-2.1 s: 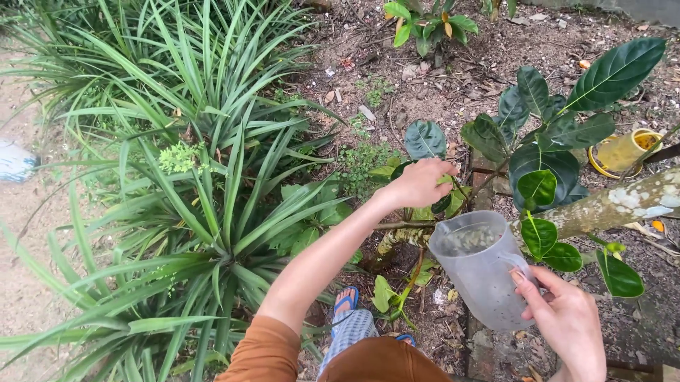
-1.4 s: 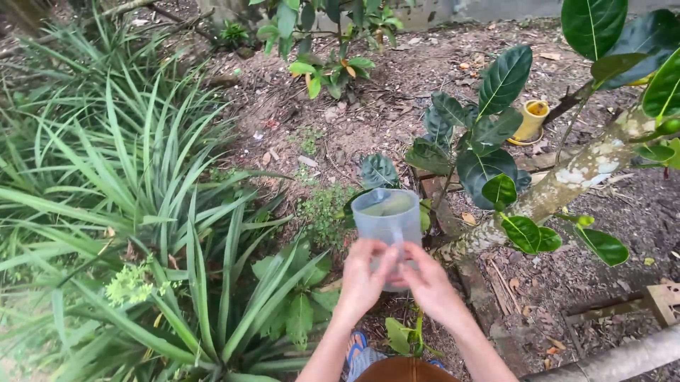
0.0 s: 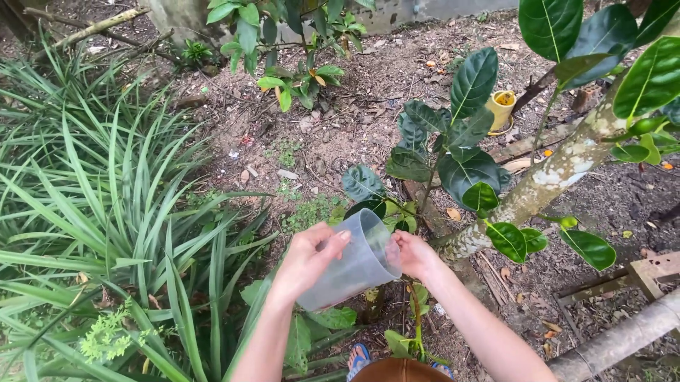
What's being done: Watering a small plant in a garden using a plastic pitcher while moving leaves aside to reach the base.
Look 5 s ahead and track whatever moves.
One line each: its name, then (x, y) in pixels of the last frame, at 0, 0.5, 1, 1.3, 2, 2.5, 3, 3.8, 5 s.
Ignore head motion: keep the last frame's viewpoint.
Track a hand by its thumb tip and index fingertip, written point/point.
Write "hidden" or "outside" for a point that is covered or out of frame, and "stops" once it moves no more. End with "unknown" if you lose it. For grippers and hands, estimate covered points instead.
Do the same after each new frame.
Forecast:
translucent plastic pitcher: (351, 260) (350, 260) (352, 259) (360, 257) (363, 242) (349, 230) (336, 226) (353, 239) (367, 247)
left hand: (348, 234)/(339, 259) (355, 231)/(346, 255) (361, 228)/(351, 252) (372, 228)/(358, 250) (381, 215)/(366, 234) (363, 203)/(350, 224) (350, 200)/(337, 220) (371, 212)/(355, 229) (384, 224)/(369, 243)
right hand: (396, 232)/(398, 237) (389, 231)/(392, 238) (396, 234)/(402, 241) (399, 235)/(404, 241) (402, 220)/(404, 228) (392, 213)/(387, 218) (378, 214)/(371, 217) (393, 223)/(382, 226) (404, 233)/(393, 236)

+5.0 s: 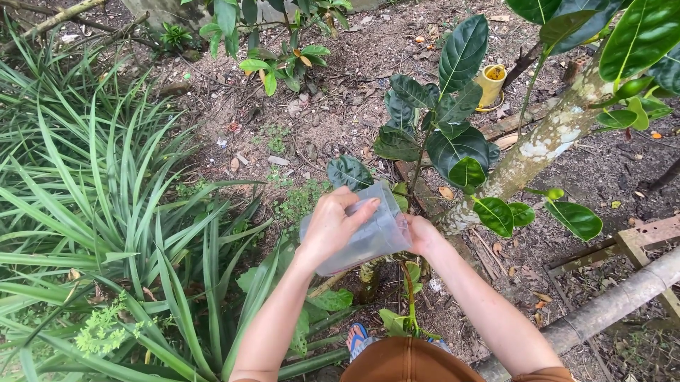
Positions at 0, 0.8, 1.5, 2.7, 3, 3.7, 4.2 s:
translucent plastic pitcher: (358, 227) (329, 233) (357, 233) (341, 235) (333, 231) (358, 228) (360, 234)
left hand: (375, 203)/(361, 223) (347, 206)/(334, 228) (378, 205)/(361, 226) (361, 211)/(343, 228) (353, 207)/(336, 226) (382, 205)/(365, 220) (381, 210)/(368, 229)
right hand: (397, 213)/(386, 216) (371, 219)/(361, 218) (397, 220)/(386, 212) (380, 218)/(370, 218) (377, 212)/(365, 215) (400, 207)/(390, 215) (402, 215)/(390, 222)

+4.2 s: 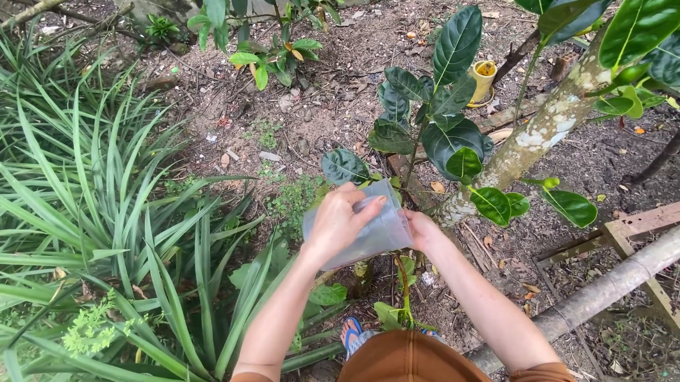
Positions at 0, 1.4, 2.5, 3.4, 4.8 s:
translucent plastic pitcher: (359, 224) (348, 228) (337, 233) (359, 230) (361, 217)
left hand: (380, 199)/(367, 219) (369, 205)/(354, 222) (358, 211)/(342, 229) (382, 209)/(367, 224) (388, 196)/(370, 209)
right hand: (398, 207)/(386, 214) (386, 206)/(383, 213) (377, 211)/(372, 218) (394, 207)/(391, 215) (396, 198)/(383, 204)

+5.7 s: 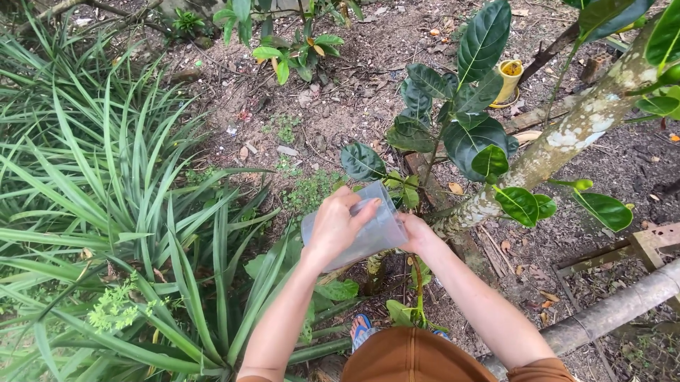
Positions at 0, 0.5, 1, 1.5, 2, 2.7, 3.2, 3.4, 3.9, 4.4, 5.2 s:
translucent plastic pitcher: (356, 226) (364, 224) (384, 223) (373, 226) (364, 222) (381, 218) (356, 209) (355, 205) (372, 198) (399, 209) (423, 213)
left hand: (379, 205)/(360, 220) (388, 207)/(370, 220) (413, 205)/(393, 218) (399, 207)/(382, 221) (392, 204)/(372, 218) (402, 196)/(386, 211) (349, 189)/(344, 208) (346, 187)/(342, 206) (343, 177)/(348, 200) (383, 192)/(390, 208) (448, 240)/(452, 221)
right hand: (390, 214)/(383, 217) (402, 212)/(398, 217) (424, 206)/(421, 213) (406, 210)/(398, 216) (401, 205)/(391, 211) (421, 201)/(419, 206) (423, 195)/(412, 195) (416, 188)/(400, 186) (424, 165)/(407, 161) (446, 205)/(443, 195) (446, 249)/(440, 241)

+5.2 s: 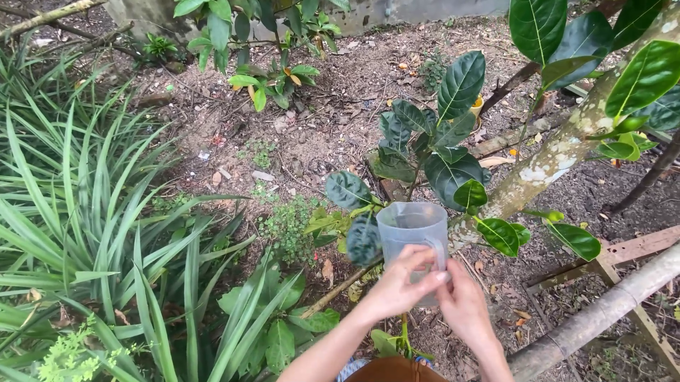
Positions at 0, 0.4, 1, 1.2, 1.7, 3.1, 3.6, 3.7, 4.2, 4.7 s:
translucent plastic pitcher: (414, 246) (448, 268) (468, 258) (470, 258) (478, 251) (484, 244) (472, 239) (472, 240) (467, 241) (465, 240)
left hand: (444, 275)/(443, 254) (361, 216)/(370, 220) (396, 217)/(405, 216) (395, 216)/(402, 216) (401, 212)/(405, 214) (405, 215)/(411, 217) (380, 208)/(391, 204) (394, 211)/(395, 204) (373, 210)/(380, 209) (399, 208)/(403, 209)
right hand: (437, 280)/(431, 273) (485, 286)/(478, 273) (503, 257)/(509, 250) (503, 252)/(502, 239) (510, 243)/(513, 232) (521, 227)/(515, 214) (506, 227)/(502, 214) (506, 229)/(506, 221) (501, 230)/(507, 225) (500, 227)/(502, 220)

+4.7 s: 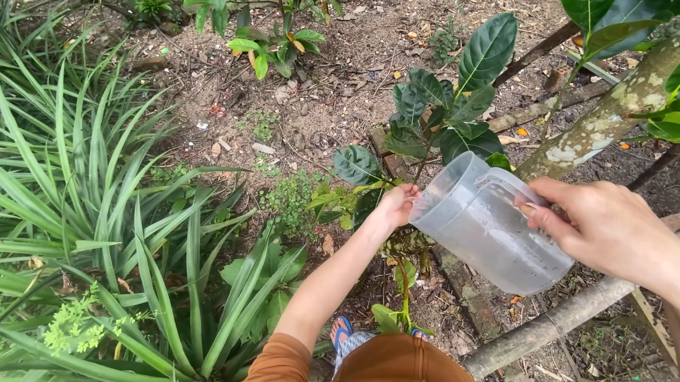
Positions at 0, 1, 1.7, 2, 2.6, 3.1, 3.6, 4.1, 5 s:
translucent plastic pitcher: (491, 224) (491, 226) (483, 229) (489, 230) (481, 237) (487, 229) (487, 240) (490, 237) (494, 236)
left hand: (411, 186)/(415, 188) (414, 191)/(414, 192) (404, 190)/(399, 194) (416, 192)/(413, 196) (398, 199)/(399, 200) (409, 200)/(409, 203) (408, 208)/(410, 211) (415, 203)/(417, 206) (408, 207)/(412, 210)
right hand: (532, 212)/(532, 204) (531, 214)/(522, 199) (517, 217)/(509, 202) (527, 219)/(518, 202) (516, 225)/(508, 210) (521, 216)/(512, 204) (517, 227)/(506, 207) (521, 225)/(513, 207) (522, 223)/(514, 207)

